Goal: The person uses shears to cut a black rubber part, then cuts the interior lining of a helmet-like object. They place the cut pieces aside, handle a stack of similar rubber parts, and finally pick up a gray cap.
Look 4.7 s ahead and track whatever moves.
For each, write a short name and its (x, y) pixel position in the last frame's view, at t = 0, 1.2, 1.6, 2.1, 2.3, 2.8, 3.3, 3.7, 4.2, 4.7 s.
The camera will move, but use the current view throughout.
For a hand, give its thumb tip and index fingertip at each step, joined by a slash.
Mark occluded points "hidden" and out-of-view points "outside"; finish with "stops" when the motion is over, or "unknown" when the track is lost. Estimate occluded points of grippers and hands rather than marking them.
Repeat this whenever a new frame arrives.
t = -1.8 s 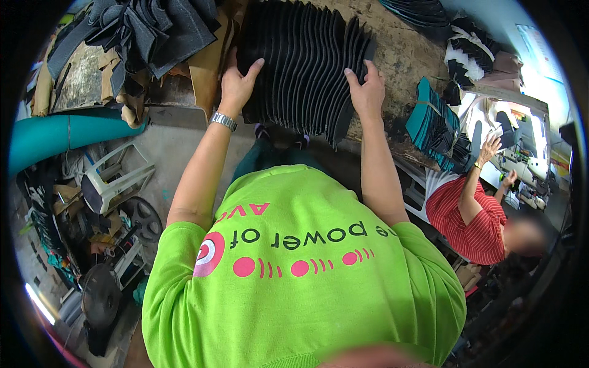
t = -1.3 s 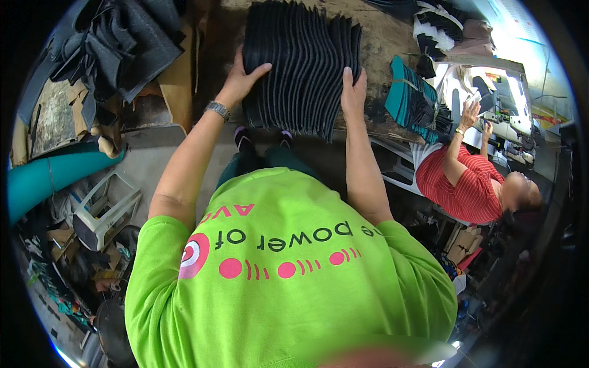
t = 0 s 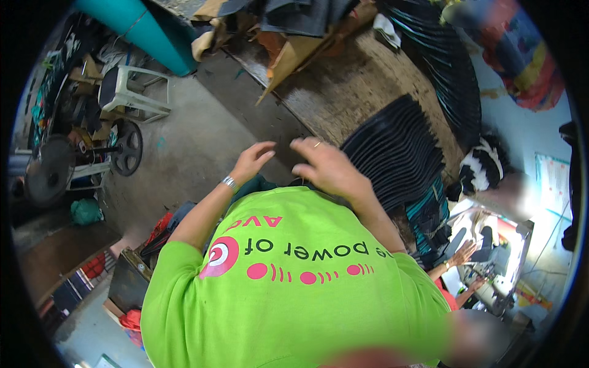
left hand: (272, 155)/(272, 145) (211, 222)/(210, 220) (184, 200)/(184, 198) (175, 193)/(175, 195) (179, 200)/(180, 202) (195, 178)/(202, 180) (204, 173)/(209, 172) (182, 206)/(184, 201) (154, 221)/(165, 226) (171, 241)/(177, 243)
right hand: (301, 171)/(300, 147) (244, 32)/(225, 22) (248, 39)/(244, 27) (191, 89)/(195, 85) (159, 111)/(158, 110) (115, 223)/(111, 230) (122, 222)/(115, 227) (123, 217)/(116, 223) stops

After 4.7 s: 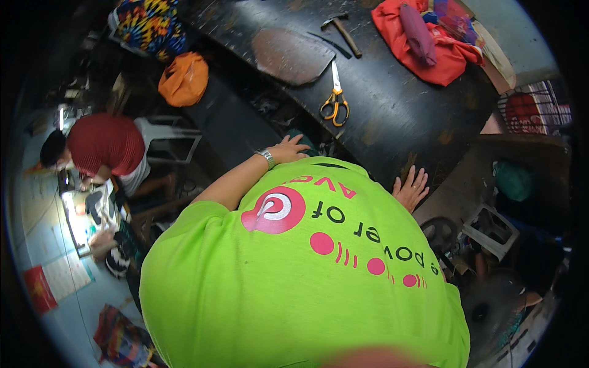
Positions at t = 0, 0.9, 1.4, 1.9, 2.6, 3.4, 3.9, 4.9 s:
yellow-handled scissors: (336, 96) (336, 96) (336, 96) (336, 96) (331, 90) (359, 116) stops
thin black strip: (330, 44) (330, 44) (330, 44) (330, 44) (344, 48) hidden hidden hidden
left hand: (307, 160)/(309, 149) (269, 108)/(272, 111) (251, 100)/(247, 103) (253, 109)/(262, 96) (330, 41)/(336, 37) (260, 131)/(269, 131) (240, 88)/(248, 82) (290, 63)/(302, 52)
right hand: (398, 178)/(414, 167) (318, 181)/(325, 177) (282, 180)/(277, 181) (265, 192)/(260, 188) (328, 104)/(339, 98) (295, 115)/(299, 107) (304, 142)/(317, 140) (378, 188)/(381, 195)

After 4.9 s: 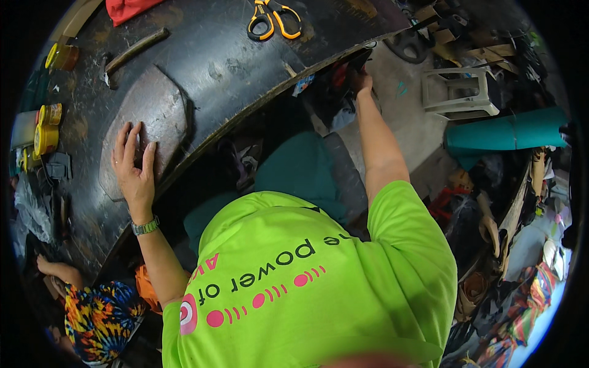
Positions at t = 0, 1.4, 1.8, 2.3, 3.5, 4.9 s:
gray fabric bag with black straps: hidden (399, 125) (342, 101) (103, 77) (188, 44) (198, 46)
left hand: (150, 144)/(138, 123) (154, 138)/(142, 120) (161, 137)/(146, 120) (158, 102)/(138, 65) (224, 107)/(232, 88) (229, 95)/(229, 85)
right hand: (346, 68)/(354, 66) (478, 96)/(475, 96) unknown

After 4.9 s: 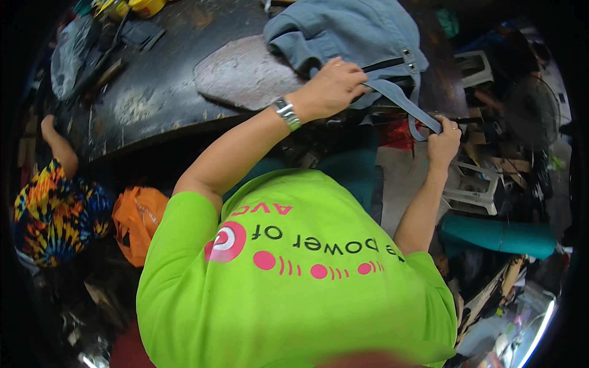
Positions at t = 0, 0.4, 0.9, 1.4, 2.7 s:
gray fabric bag with black straps: (348, 44) (378, 49) (311, 20) (305, 21) (275, 4)
left hand: (364, 90)/(363, 85) (302, 3)/(331, 10) (216, 21)/(231, 11) (232, 34)/(235, 36) (199, 38)/(202, 31)
right hand: (437, 132)/(439, 116) (491, 42)/(488, 19) (363, 70)/(390, 39) (371, 65)/(386, 51) (370, 45)/(376, 45)

